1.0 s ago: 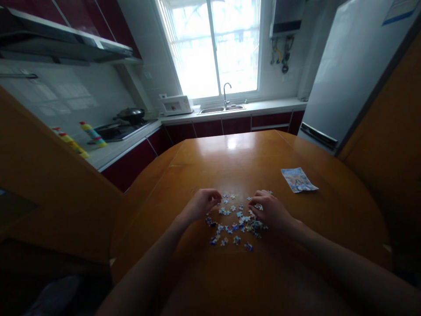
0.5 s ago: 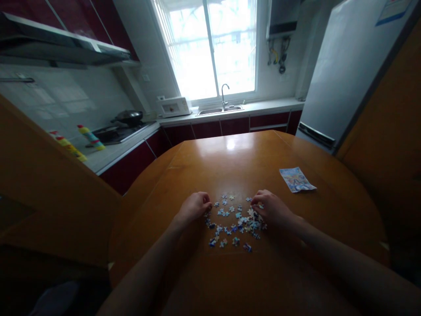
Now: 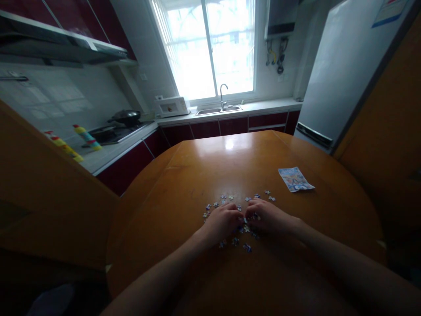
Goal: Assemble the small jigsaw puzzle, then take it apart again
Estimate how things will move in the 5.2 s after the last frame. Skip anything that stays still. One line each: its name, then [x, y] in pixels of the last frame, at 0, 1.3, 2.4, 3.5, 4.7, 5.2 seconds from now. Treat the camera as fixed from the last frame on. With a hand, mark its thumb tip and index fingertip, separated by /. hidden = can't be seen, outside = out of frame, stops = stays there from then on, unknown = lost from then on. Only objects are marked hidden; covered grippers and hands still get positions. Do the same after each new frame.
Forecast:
pile of small jigsaw puzzle pieces: [239, 223] [249, 217] [246, 223] stops
left hand: [242, 221]/[244, 221] [249, 244]/[252, 244] [240, 224]/[236, 226] [243, 228]/[242, 228] [251, 228]/[258, 225] [246, 226]/[244, 225]
right hand: [250, 224]/[249, 224] [282, 228]/[279, 234] [287, 255]/[287, 260] [275, 227]/[270, 229] [264, 228]/[263, 231] [271, 221]/[270, 225]

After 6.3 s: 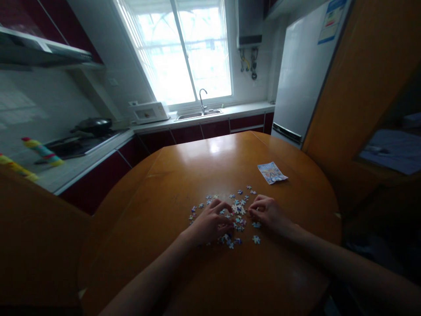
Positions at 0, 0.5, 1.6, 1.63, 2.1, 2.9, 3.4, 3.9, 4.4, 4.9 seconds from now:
pile of small jigsaw puzzle pieces: [234, 218] [234, 218] [230, 221] [230, 222] [230, 221] [230, 221] [230, 221] [229, 217] [226, 220] [226, 220]
left hand: [233, 230]/[234, 229] [233, 226]/[238, 223] [237, 213]/[237, 212] [237, 212]/[237, 212] [223, 193]/[223, 197] [235, 210]/[235, 209] [234, 209]/[233, 209] [207, 196]/[212, 193] [191, 235]/[194, 214] [205, 236]/[196, 210]
right hand: [249, 210]/[249, 214] [268, 205]/[269, 210] [240, 207]/[240, 211] [240, 206]/[240, 210] [251, 200]/[252, 204] [242, 213]/[244, 215] [261, 201]/[260, 203] [267, 201]/[264, 202] [264, 238]/[264, 243] [251, 219]/[249, 221]

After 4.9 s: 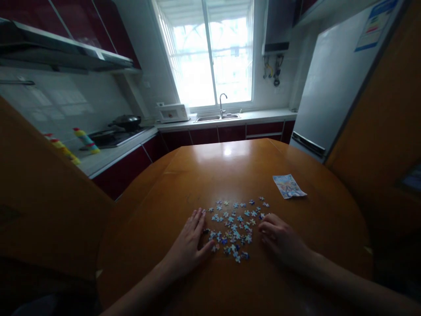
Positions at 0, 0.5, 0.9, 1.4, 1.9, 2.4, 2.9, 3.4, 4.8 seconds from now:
pile of small jigsaw puzzle pieces: [235, 228] [241, 225] [240, 224] [244, 222] [238, 221] [235, 229] [227, 228] [238, 228] [237, 228]
left hand: [213, 241]/[207, 213] [249, 259]/[242, 217] [237, 235]/[232, 205] [245, 236]/[251, 222] [260, 232]/[265, 220] [242, 214]/[248, 206] [215, 213]/[214, 199] [238, 229]/[239, 206] [223, 264]/[225, 269]
right hand: [262, 233]/[260, 235] [247, 255]/[254, 225] [255, 238]/[255, 216] [265, 240]/[261, 220] [265, 203]/[261, 193] [252, 208]/[252, 197] [238, 224]/[238, 205] [245, 227]/[241, 207] [263, 214]/[257, 211]

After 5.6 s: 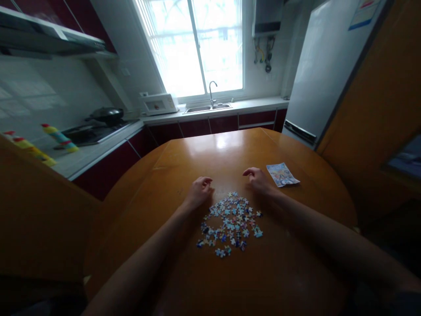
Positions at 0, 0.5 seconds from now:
left hand: [210, 183]/[213, 182] [220, 191]/[223, 191]
right hand: [251, 176]/[243, 176] [241, 183]/[236, 186]

